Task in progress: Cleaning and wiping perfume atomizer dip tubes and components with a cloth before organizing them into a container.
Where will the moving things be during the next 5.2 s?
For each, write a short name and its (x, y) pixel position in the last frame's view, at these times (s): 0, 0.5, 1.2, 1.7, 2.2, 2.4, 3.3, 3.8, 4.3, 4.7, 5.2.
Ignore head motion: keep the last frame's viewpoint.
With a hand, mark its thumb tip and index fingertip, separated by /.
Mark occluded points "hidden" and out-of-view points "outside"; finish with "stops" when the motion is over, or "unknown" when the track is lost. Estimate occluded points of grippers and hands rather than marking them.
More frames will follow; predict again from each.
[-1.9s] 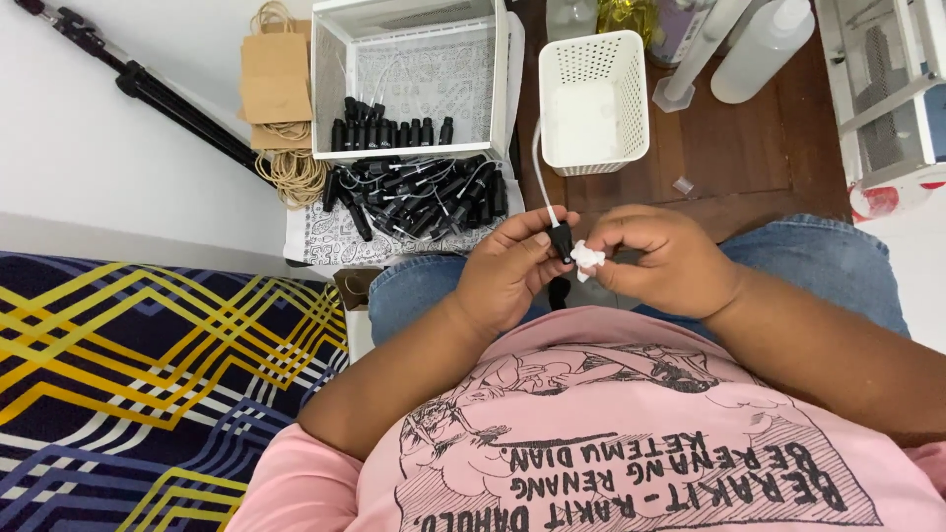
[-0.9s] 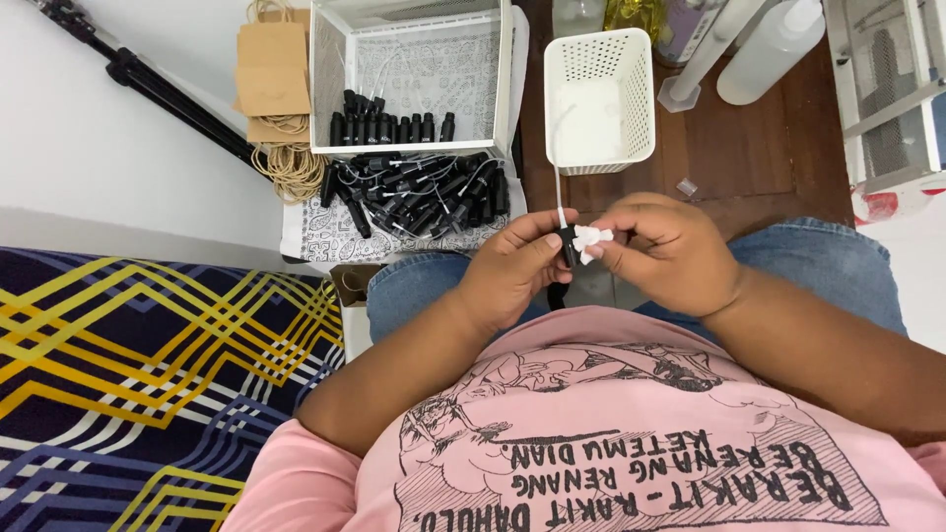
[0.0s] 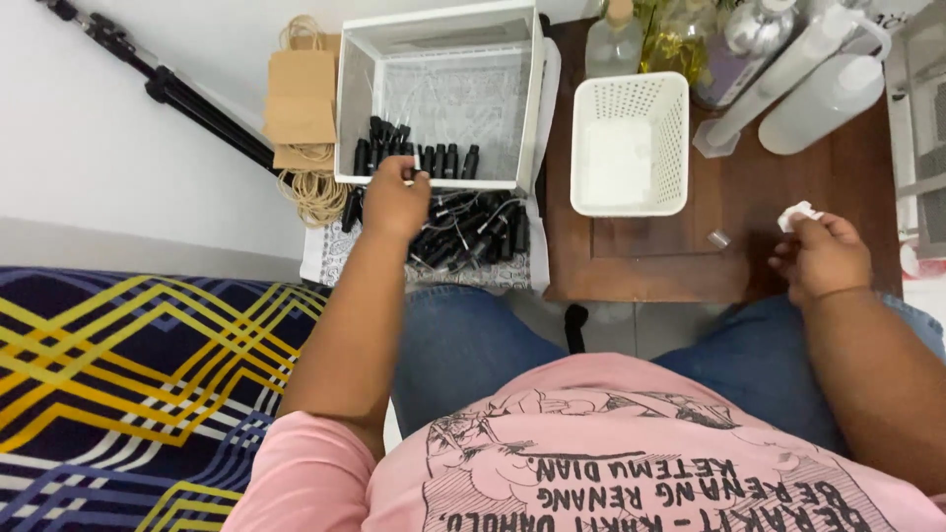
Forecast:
black spray pump with dip tube: (415, 171) (408, 131) stops
small crumpled tissue wad: (798, 216) (776, 228) (768, 231) (764, 205) (754, 202) (752, 202) (737, 228) (699, 373) (628, 375) (633, 362) (627, 349)
small clear plastic cap: (718, 239) (718, 239) (718, 239) (718, 239) hidden hidden (594, 282) (605, 329) (606, 336) (614, 336) (595, 327)
left hand: (423, 172)/(416, 165) (412, 133)/(405, 129) (426, 95)/(415, 90) (697, 276)/(696, 265) (671, 274)/(692, 259) (668, 279)/(676, 273) (582, 286)/(587, 260) (589, 339)/(592, 316) (593, 349)/(591, 327) (606, 352)/(600, 329) (593, 339)/(589, 318)
right hand: (790, 215)/(802, 221) (779, 225)/(789, 225) (771, 229)/(780, 228) (763, 204)/(772, 203) (751, 200)/(759, 200) (750, 201)/(752, 197) (757, 215)/(730, 214) (705, 376)/(709, 362) (641, 377)/(637, 362) (636, 369)/(645, 361) (632, 368)/(627, 336)

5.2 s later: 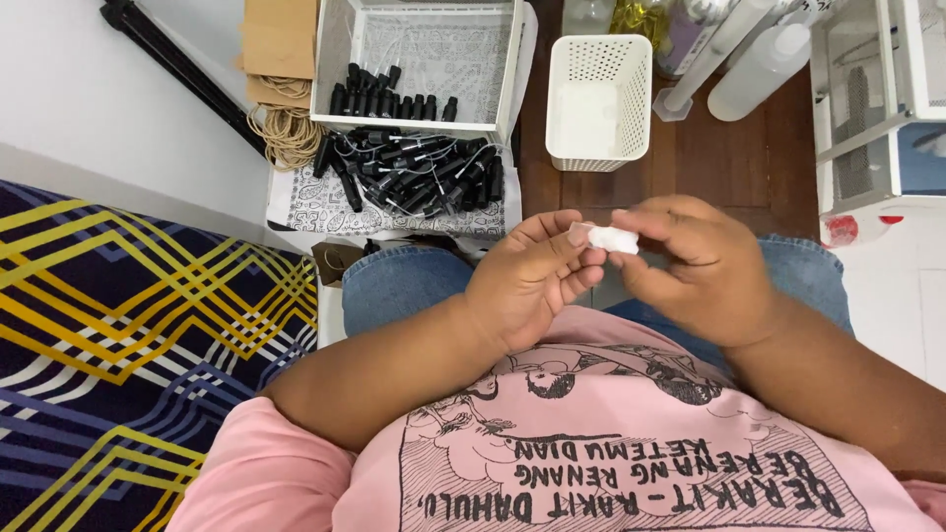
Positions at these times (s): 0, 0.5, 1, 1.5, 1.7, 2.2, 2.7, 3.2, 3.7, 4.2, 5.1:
small crumpled tissue wad: (613, 239) (607, 237) (615, 262) (597, 241) (607, 251) (598, 248) (616, 239) (641, 226) (643, 229) (620, 234) (598, 237)
small clear plastic cap: (581, 235) (587, 237) (600, 262) (588, 242) (595, 251) (591, 245) (602, 236) (574, 224) (579, 239) (580, 236) (587, 236)
left hand: (582, 234)/(578, 221) (586, 246)/(579, 224) (601, 279)/(603, 243) (592, 246)/(585, 231) (599, 262)/(599, 234) (592, 240)/(586, 236) (593, 248)/(595, 231) (563, 228)/(579, 201) (576, 250)/(581, 223) (578, 248)/(592, 216) (588, 241)/(594, 219)
right hand: (616, 259)/(615, 224) (619, 247)/(621, 233) (632, 264)/(625, 255) (616, 261)/(611, 246) (628, 256)/(624, 246) (610, 258)/(608, 247) (636, 236)/(637, 233) (659, 230)/(630, 209) (658, 235)/(632, 215) (633, 244)/(621, 216) (600, 241)/(605, 228)

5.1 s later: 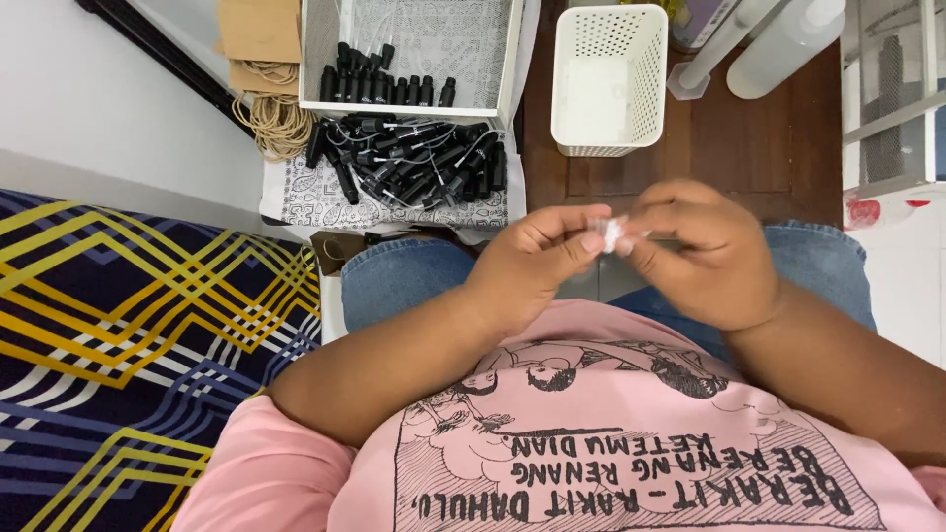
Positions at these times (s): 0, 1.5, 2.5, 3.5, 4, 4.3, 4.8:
small crumpled tissue wad: (612, 235) (674, 208) (663, 208) (680, 219) (685, 225) (686, 229) (704, 202)
small clear plastic cap: (599, 231) (592, 164) hidden hidden hidden hidden hidden
black spray pump with dip tube: hidden hidden hidden hidden (434, 171) (435, 175) (455, 184)
left hand: (601, 239)/(607, 213) (596, 167)/(598, 162) (424, 178)/(405, 170) (449, 177)/(440, 168) (441, 179)/(434, 162) (431, 180)/(439, 161) (451, 185)/(456, 164)
right hand: (614, 239)/(620, 225) (671, 201)/(662, 202) (657, 198)/(660, 196) (669, 211)/(675, 209) (678, 213)/(684, 214) (682, 216)/(682, 217) (700, 173)/(694, 182)

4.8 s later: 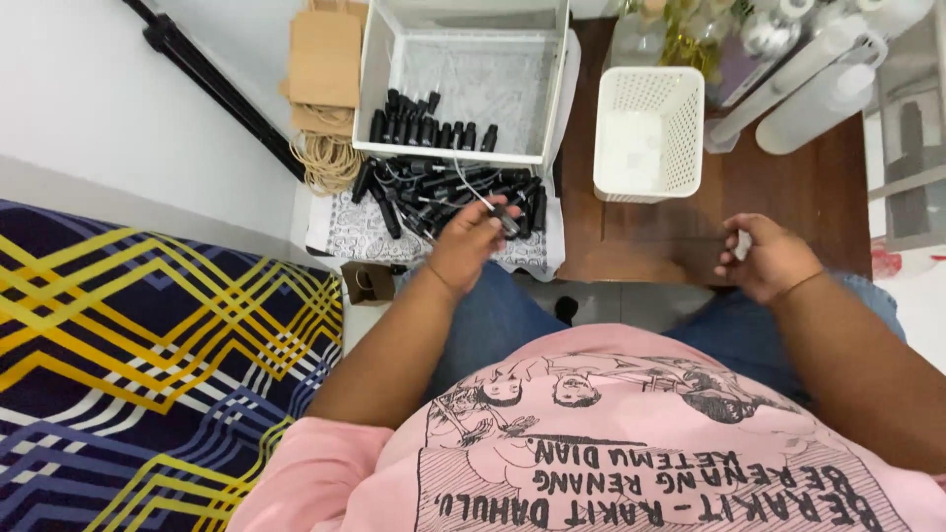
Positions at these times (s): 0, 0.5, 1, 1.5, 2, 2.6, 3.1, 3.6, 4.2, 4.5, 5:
small crumpled tissue wad: (742, 244) (698, 293) hidden hidden hidden hidden (737, 295) (707, 289) (700, 282) (688, 281) (696, 285)
black spray pump with dip tube: (503, 219) (674, 248) (683, 306) (720, 317) (647, 282) (637, 340) (620, 290) (620, 289) (621, 290) (621, 285) (630, 288)
small clear plastic cap: (511, 228) hidden hidden hidden (751, 312) (700, 313) (664, 274) (660, 273) (662, 279) (660, 278) (671, 281)
left hand: (499, 220)/(505, 199) (679, 276)/(699, 234) (755, 314)/(686, 324) (723, 286)/(668, 330) (633, 260)/(654, 271) (677, 310)/(686, 286) (675, 290)/(664, 254) (673, 286)/(662, 256) (678, 294)/(662, 262) (681, 293)/(663, 262) (680, 280)/(671, 267)
right hand: (738, 216)/(731, 225) (704, 260)/(684, 301) (689, 340)/(712, 358) (702, 329)/(723, 348) (733, 332)/(704, 296) (693, 328)/(680, 266) (711, 294)/(708, 284) (707, 299)/(716, 284) (709, 292)/(723, 268) (704, 291)/(709, 283) (712, 292)/(713, 279)

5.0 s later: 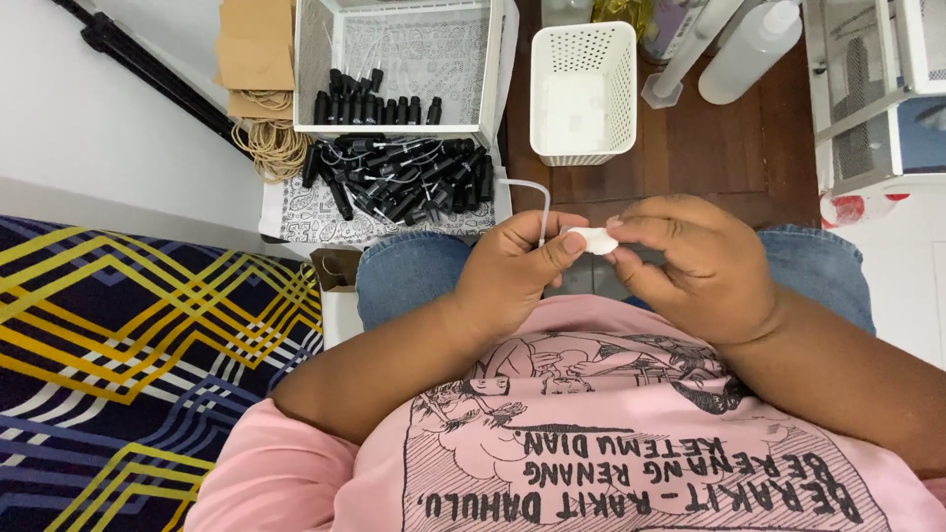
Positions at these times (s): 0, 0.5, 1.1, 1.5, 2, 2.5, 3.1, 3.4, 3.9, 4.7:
small crumpled tissue wad: (594, 239) (596, 257) (598, 253) (600, 265) (586, 246) (586, 246) (579, 253) (650, 168) (921, 63) (679, 160)
black spray pump with dip tube: (540, 248) (545, 266) (562, 245) (561, 270) (534, 251) (529, 249) (529, 240) (479, 201) (402, 227) (416, 222)
small clear plastic cap: (578, 238) (584, 255) (590, 249) (592, 264) (575, 241) (568, 238) (568, 238) (508, 201) (414, 228) (418, 216)
left hand: (582, 236)/(580, 225) (605, 266)/(609, 237) (587, 236)/(585, 248) (613, 272)/(615, 255) (588, 249)/(579, 224) (585, 245)/(576, 214) (583, 245)/(573, 215) (518, 199)/(513, 188) (400, 216)/(418, 229) (407, 208)/(421, 217)
right hand: (610, 245)/(608, 231) (607, 258)/(607, 263) (605, 263)/(609, 258) (608, 257)/(602, 261) (597, 252)/(600, 237) (595, 245)/(590, 232) (594, 234)/(592, 244) (688, 146)/(682, 161) (944, 58)/(926, 76) outside

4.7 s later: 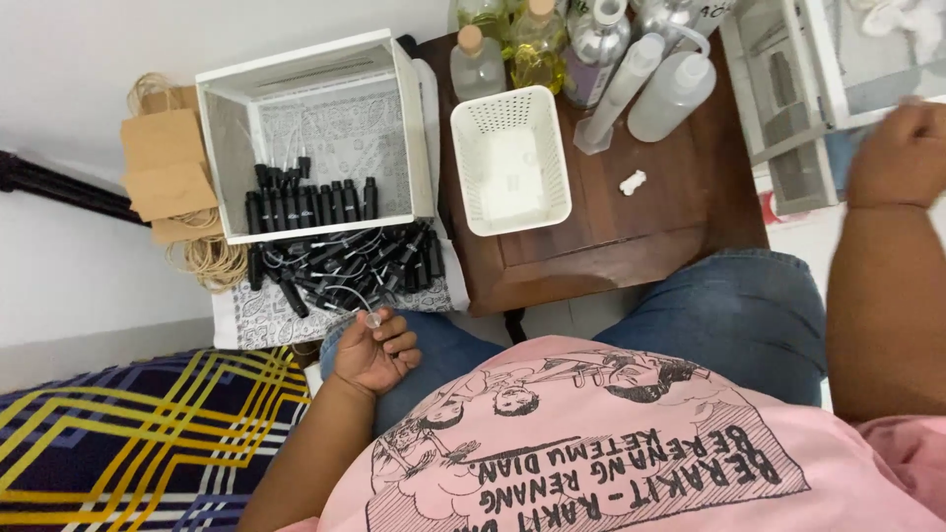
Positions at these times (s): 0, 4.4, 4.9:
black spray pump with dip tube: (375, 325) (448, 303) (452, 305)
small clear plastic cap: (375, 318) (452, 277) (459, 283)
left hand: (363, 312)/(379, 319) (457, 274)/(463, 274) (451, 274)/(455, 283)

